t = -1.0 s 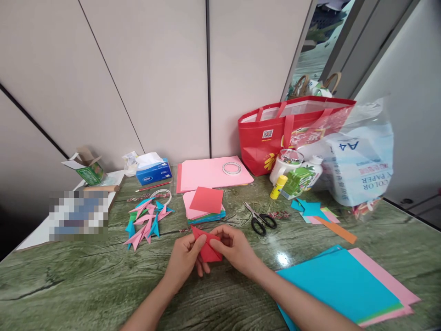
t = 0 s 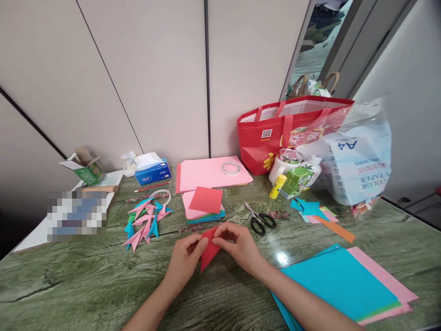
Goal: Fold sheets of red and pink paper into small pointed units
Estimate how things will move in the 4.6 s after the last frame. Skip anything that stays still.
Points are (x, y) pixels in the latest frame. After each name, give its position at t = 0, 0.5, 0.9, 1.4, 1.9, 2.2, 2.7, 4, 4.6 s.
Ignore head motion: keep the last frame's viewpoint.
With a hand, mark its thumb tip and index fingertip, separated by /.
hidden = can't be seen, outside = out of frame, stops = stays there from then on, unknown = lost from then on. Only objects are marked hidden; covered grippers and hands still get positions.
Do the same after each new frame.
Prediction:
red folded paper unit: (209, 247) (211, 250) (210, 248) (209, 246) (205, 235) (206, 229) (207, 228) (203, 234) (202, 237)
left hand: (211, 240)/(213, 249) (210, 243)/(208, 236) (208, 243)/(207, 236) (206, 244)/(211, 239) (202, 243)/(208, 242) (205, 243)/(203, 238) (205, 241)/(204, 237) (206, 239)/(207, 238) (210, 240)/(208, 246)
right hand: (213, 241)/(217, 241) (212, 241)/(211, 238) (211, 243)/(209, 236) (210, 241)/(208, 239) (213, 243)/(208, 242) (215, 237)/(213, 235) (212, 239)/(211, 240) (208, 247)/(206, 237) (210, 247)/(210, 244)

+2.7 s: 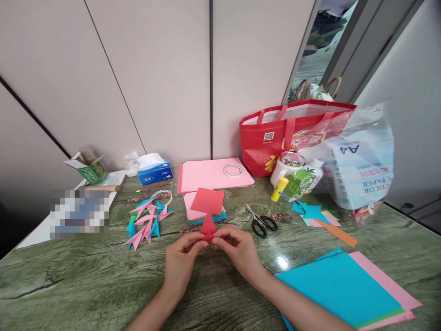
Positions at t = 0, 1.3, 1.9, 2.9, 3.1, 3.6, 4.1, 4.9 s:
red folded paper unit: (208, 229) (204, 235) (204, 238) (202, 242) (198, 241) (200, 244) (202, 250) (204, 250)
left hand: (206, 241)/(205, 238) (208, 240)/(208, 239) (211, 241)/(209, 247) (207, 240)/(207, 239) (201, 240)/(201, 237) (203, 243)/(203, 240) (205, 248)/(202, 243) (208, 247)/(206, 243)
right hand: (213, 239)/(213, 241) (210, 248)/(207, 238) (211, 248)/(212, 245) (211, 245)/(215, 246) (208, 249)/(210, 243) (212, 249)/(213, 248) (209, 254)/(205, 251) (214, 255)/(208, 256)

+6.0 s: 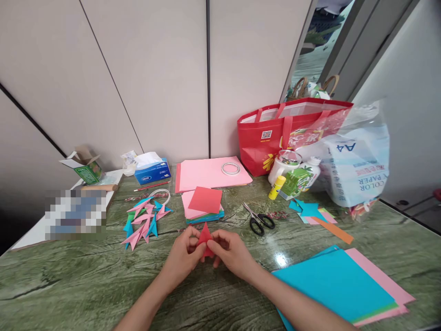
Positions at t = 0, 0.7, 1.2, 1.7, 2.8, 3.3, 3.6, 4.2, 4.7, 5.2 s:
red folded paper unit: (205, 240) (209, 238) (211, 237) (213, 241) (214, 236) (206, 237) (205, 235) (207, 235) (213, 236) (213, 236)
left hand: (210, 243)/(202, 244) (208, 237)/(209, 250) (209, 237)/(206, 250) (212, 243)/(208, 251) (215, 246)/(213, 246) (211, 240)/(208, 247) (210, 238)/(210, 242) (209, 239)/(209, 244) (208, 239)/(208, 243) (209, 244)/(212, 240)
right hand: (206, 242)/(206, 247) (210, 238)/(209, 242) (209, 236)/(211, 242) (210, 238)/(211, 243) (208, 241)/(212, 244) (213, 242)/(208, 242) (210, 239)/(211, 238) (212, 238)/(212, 235) (209, 245)/(206, 238) (210, 240)/(210, 231)

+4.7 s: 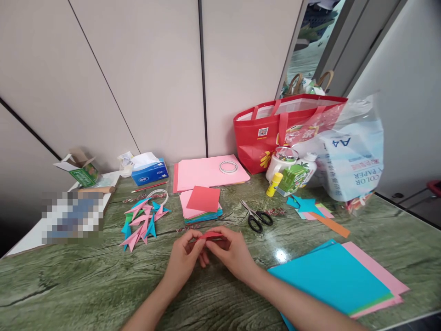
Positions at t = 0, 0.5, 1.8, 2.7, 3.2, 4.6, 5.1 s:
red folded paper unit: (211, 235) (211, 235) (211, 238) (215, 246) (212, 237) (211, 242) (207, 236)
right hand: (207, 244)/(204, 237) (208, 240)/(208, 230) (210, 241)/(211, 237) (210, 245)/(209, 251) (215, 241)/(210, 234) (212, 246)/(210, 238) (212, 242)/(213, 234)

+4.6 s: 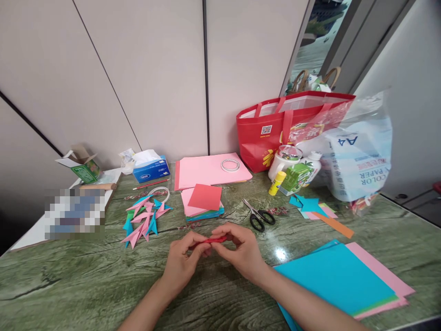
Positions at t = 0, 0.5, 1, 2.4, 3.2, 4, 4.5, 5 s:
red folded paper unit: (213, 240) (209, 235) (210, 237) (212, 248) (209, 236) (147, 222) stops
red square paper sheet: (205, 197) (205, 197) (205, 197) (205, 197) (205, 197) (203, 205) (196, 223) (219, 216)
left hand: (208, 244)/(210, 248) (207, 238)/(207, 240) (205, 240)/(209, 240) (211, 246)/(213, 254) (210, 236)/(209, 246) (195, 225)/(191, 214) (199, 232)/(185, 205) (195, 225)/(193, 209)
right hand: (213, 244)/(212, 236) (214, 240)/(215, 232) (215, 242)/(214, 237) (209, 242)/(212, 241) (215, 228)/(218, 237) (221, 230)/(211, 218) (211, 238)/(212, 227) (223, 222)/(223, 217)

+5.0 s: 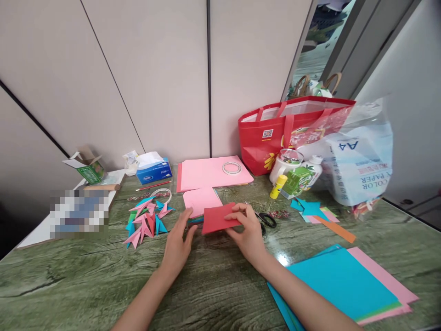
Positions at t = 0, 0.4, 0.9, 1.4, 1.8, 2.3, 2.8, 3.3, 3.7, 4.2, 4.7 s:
red square paper sheet: (221, 218) (229, 193) (210, 214) (210, 196) stops
pink square paper sheet: (200, 201) (201, 204) (182, 193) (206, 216) (206, 216) (202, 215) (214, 217) (208, 237) (206, 237) (206, 240) (207, 243)
left hand: (197, 226)/(195, 211) (194, 223)/(198, 223) (172, 212)/(170, 211) (189, 231)/(191, 228) (186, 231)/(188, 228) (182, 231)/(183, 227) (205, 237)/(188, 209) (202, 234)/(197, 222) (200, 233)/(197, 217) (199, 233)/(195, 218) (197, 230)/(194, 222)
right hand: (225, 224)/(224, 219) (240, 210)/(233, 205) (225, 227)/(212, 211) (224, 222)/(223, 203) (226, 227)/(227, 202) (223, 230)/(220, 208) (221, 234)/(214, 230) (213, 239)/(213, 230) (214, 239)/(211, 239) (214, 240)/(210, 243) (213, 241)/(210, 247)

